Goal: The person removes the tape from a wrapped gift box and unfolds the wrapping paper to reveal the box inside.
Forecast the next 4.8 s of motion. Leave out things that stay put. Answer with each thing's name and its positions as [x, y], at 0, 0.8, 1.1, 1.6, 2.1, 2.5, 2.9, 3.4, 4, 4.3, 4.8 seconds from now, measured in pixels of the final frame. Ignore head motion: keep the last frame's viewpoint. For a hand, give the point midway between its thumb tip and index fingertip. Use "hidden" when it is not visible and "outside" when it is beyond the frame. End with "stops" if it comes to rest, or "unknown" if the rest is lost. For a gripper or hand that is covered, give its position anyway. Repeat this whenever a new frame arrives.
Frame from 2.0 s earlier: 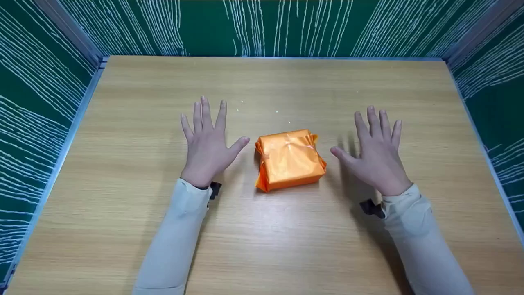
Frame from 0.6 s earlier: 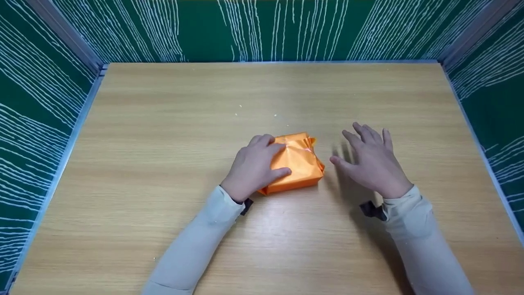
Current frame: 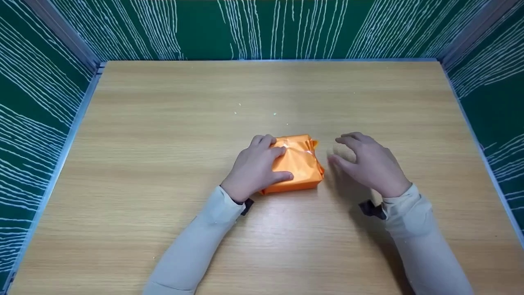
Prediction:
right hand: [343, 148] [325, 152] [314, 153] [314, 157] [313, 157] [312, 156] [313, 157] [309, 156] [313, 154] stops

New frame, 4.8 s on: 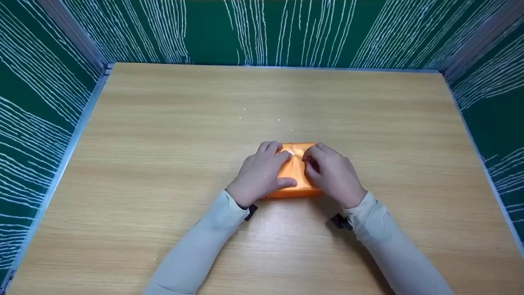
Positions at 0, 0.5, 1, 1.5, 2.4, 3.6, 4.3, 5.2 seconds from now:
right hand: [317, 160] [317, 161] [317, 161] [319, 161] [320, 161] [321, 161] [324, 159] [331, 157]

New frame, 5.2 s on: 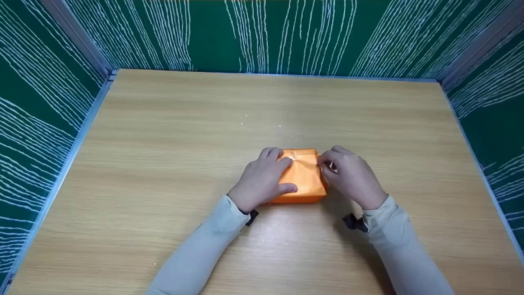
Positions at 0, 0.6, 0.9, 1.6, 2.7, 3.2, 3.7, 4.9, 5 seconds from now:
left hand: [305, 175] [305, 174] [305, 174] [306, 173] [304, 168] [291, 160] [282, 169] stops
right hand: [331, 163] [335, 163] [338, 163] [339, 160] [314, 185] stops

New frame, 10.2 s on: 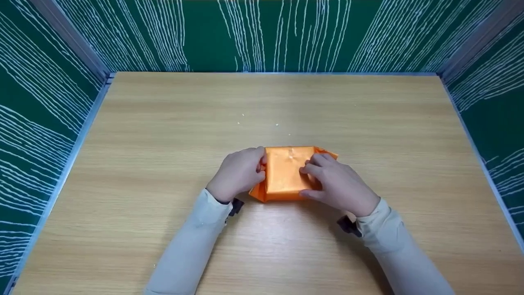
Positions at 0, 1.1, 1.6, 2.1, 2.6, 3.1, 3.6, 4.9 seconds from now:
left hand: [272, 167] [273, 162] [266, 159] [258, 160] [253, 163] [249, 168] [247, 172] [292, 166]

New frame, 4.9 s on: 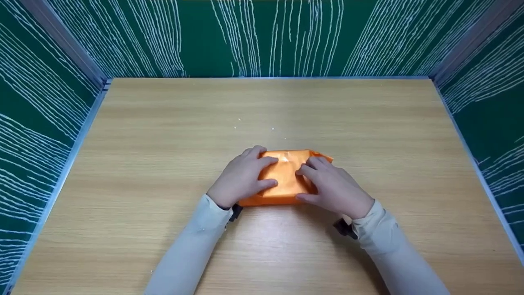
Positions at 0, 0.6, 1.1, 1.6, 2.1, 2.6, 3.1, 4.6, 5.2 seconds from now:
right hand: [307, 187] [317, 180] [330, 177] [303, 161] [296, 155] [298, 156] [294, 154] [295, 149] [296, 148]

